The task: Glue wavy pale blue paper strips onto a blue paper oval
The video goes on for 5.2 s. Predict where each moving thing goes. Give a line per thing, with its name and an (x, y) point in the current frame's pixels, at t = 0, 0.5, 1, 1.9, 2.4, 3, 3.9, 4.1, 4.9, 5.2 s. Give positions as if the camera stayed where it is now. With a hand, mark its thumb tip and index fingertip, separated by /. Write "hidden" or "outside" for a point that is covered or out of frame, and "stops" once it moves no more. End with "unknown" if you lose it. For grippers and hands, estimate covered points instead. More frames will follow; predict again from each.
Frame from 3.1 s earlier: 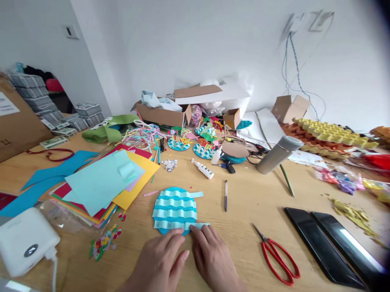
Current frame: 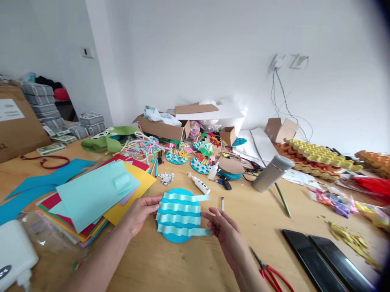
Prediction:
blue paper oval with wavy pale blue strips: (179, 215) (179, 217) (184, 224) (182, 224) (181, 220) (187, 212) (186, 209) (187, 209) (174, 265) (173, 269)
left hand: (164, 206)/(165, 198) (163, 203)/(163, 197) (168, 206)/(170, 205) (167, 204)/(163, 214) (166, 201)/(161, 212) (165, 205)/(165, 214) (169, 214)/(165, 218) (170, 215)/(166, 219) (172, 228)/(164, 240) (173, 232)/(171, 241)
right hand: (214, 210)/(208, 210) (212, 212)/(206, 217) (206, 216)/(206, 230) (205, 217)/(208, 232) (200, 228)/(204, 241) (207, 221)/(210, 235) (209, 220)/(207, 231) (208, 220)/(209, 231) (202, 256)/(202, 267) (199, 231)/(196, 246)

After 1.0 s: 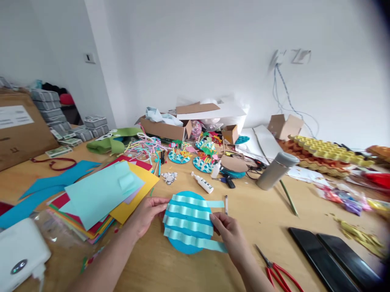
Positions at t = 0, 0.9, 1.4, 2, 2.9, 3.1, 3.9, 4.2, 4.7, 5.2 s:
blue paper oval with wavy pale blue strips: (188, 221) (186, 222) (185, 218) (191, 210) (189, 207) (190, 207) (179, 262) (178, 267) (177, 269) (177, 270)
left hand: (171, 205)/(174, 204) (171, 203)/(167, 212) (169, 200)/(165, 211) (168, 203)/(169, 212) (173, 212)/(169, 216) (174, 212)/(170, 217) (176, 225)/(168, 238) (177, 229)/(175, 238) (180, 231)/(169, 242) (179, 231)/(166, 241)
right hand: (209, 213)/(210, 228) (208, 215)/(211, 230) (203, 225)/(208, 239) (210, 219)/(214, 232) (212, 217)/(211, 228) (212, 218)/(213, 229) (206, 252)/(206, 263) (202, 228)/(200, 243) (194, 232)/(194, 248) (193, 232)/(200, 248)

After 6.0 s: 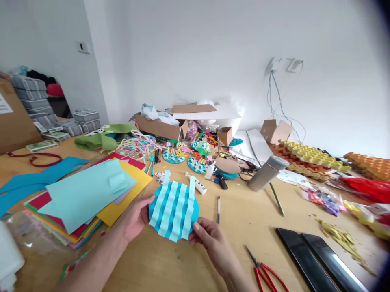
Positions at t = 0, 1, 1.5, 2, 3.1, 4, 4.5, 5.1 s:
blue paper oval with wavy pale blue strips: (174, 210) (180, 207) (180, 204) (176, 195) (183, 203) (184, 211) (189, 210) (197, 198)
red-handled scissors: (263, 272) (263, 272) (263, 272) (264, 277) (229, 219) (224, 219) (226, 220) (231, 223)
left hand: (158, 197)/(162, 195) (164, 207)/(167, 207) (166, 207)/(170, 205) (160, 202)/(162, 198) (166, 206)/(171, 200) (167, 208)/(172, 205) (160, 195)/(161, 187) (213, 231)/(217, 225)
right hand: (196, 220)/(189, 231) (199, 219)/(198, 231) (192, 226)/(190, 235) (266, 269)/(261, 273) (218, 210)/(216, 215) (211, 215)/(211, 213) (212, 215)/(212, 222) (216, 214)/(215, 221)

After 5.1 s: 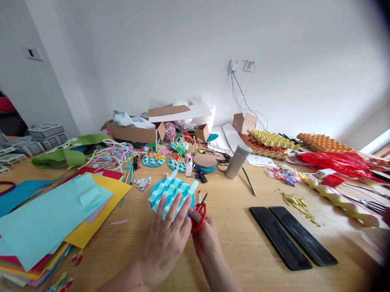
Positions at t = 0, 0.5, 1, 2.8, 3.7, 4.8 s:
blue paper oval with wavy pale blue strips: (172, 197) (185, 194) (153, 199) (155, 211) stops
red-handled scissors: (199, 213) (203, 217) (201, 221) (189, 224) stops
left hand: (187, 224)/(192, 218) (178, 207)/(187, 206) (133, 194)/(131, 193) (137, 204)/(139, 197) stops
right hand: (190, 208)/(192, 214) (193, 207)/(190, 213) (197, 208)/(192, 212) (177, 214)/(184, 232) (176, 217)/(189, 231) (177, 216)/(186, 233)

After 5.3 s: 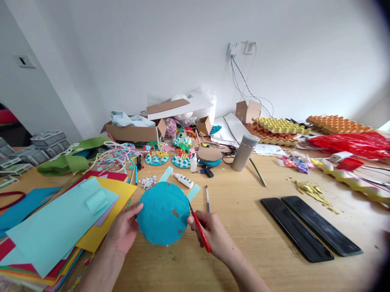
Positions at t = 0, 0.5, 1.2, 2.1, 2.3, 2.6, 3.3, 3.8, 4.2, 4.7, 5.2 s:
blue paper oval with wavy pale blue strips: (163, 213) (162, 215) (160, 215) (161, 216) (161, 216) (161, 216) (163, 222) (163, 224) (163, 224) (162, 225) (162, 234)
red-handled scissors: (199, 227) (200, 229) (199, 231) (199, 230) (200, 230) (198, 230) (197, 231) (198, 235) (199, 234) (200, 231) (202, 237)
left hand: (144, 205)/(146, 200) (143, 205)/(144, 199) (142, 205)/(143, 200) (143, 205)/(143, 200) (143, 206)/(143, 200) (144, 205)/(143, 199) (145, 207)/(143, 204) (144, 208)/(142, 204) (144, 209)/(142, 205) (144, 208)/(140, 205) (145, 213)/(141, 211)
right hand: (185, 218)/(197, 231) (185, 220)/(195, 234) (184, 222)/(194, 236) (185, 220)/(193, 237) (185, 218)/(192, 236) (184, 220)/(195, 235) (183, 223)/(199, 232) (183, 229)/(200, 236) (183, 228)/(202, 236) (185, 227)/(203, 236) (185, 238)/(205, 240)

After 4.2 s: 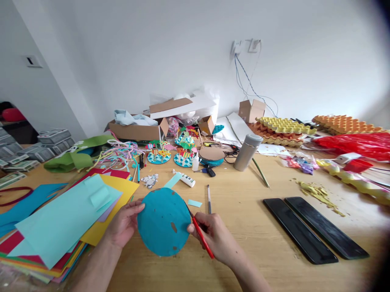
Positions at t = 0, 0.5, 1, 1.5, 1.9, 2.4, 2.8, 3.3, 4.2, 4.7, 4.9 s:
blue paper oval with wavy pale blue strips: (165, 221) (164, 222) (164, 231) (164, 233) (164, 232) (165, 231) (165, 240) (166, 243) (165, 244) (164, 246) (163, 248)
red-handled scissors: (200, 232) (201, 229) (203, 235) (203, 238) (201, 236) (202, 232) (204, 241) (205, 246) (205, 246) (206, 248) (208, 249)
left hand: (146, 206)/(144, 202) (146, 205)/(142, 203) (147, 210)/(143, 208) (148, 211)/(146, 211) (148, 210)/(146, 210) (146, 210)/(144, 208) (148, 213)/(146, 215) (149, 217)/(147, 219) (150, 218)/(148, 219) (150, 220)/(147, 222) (148, 222)/(146, 222)
right hand: (184, 225)/(203, 235) (186, 225)/(204, 234) (186, 236)/(206, 238) (186, 237)/(205, 240) (185, 238)/(205, 240) (186, 232)/(205, 238) (187, 244)/(205, 241) (188, 249)/(206, 245) (186, 247)/(207, 245) (187, 251)/(209, 249) (187, 253)/(210, 250)

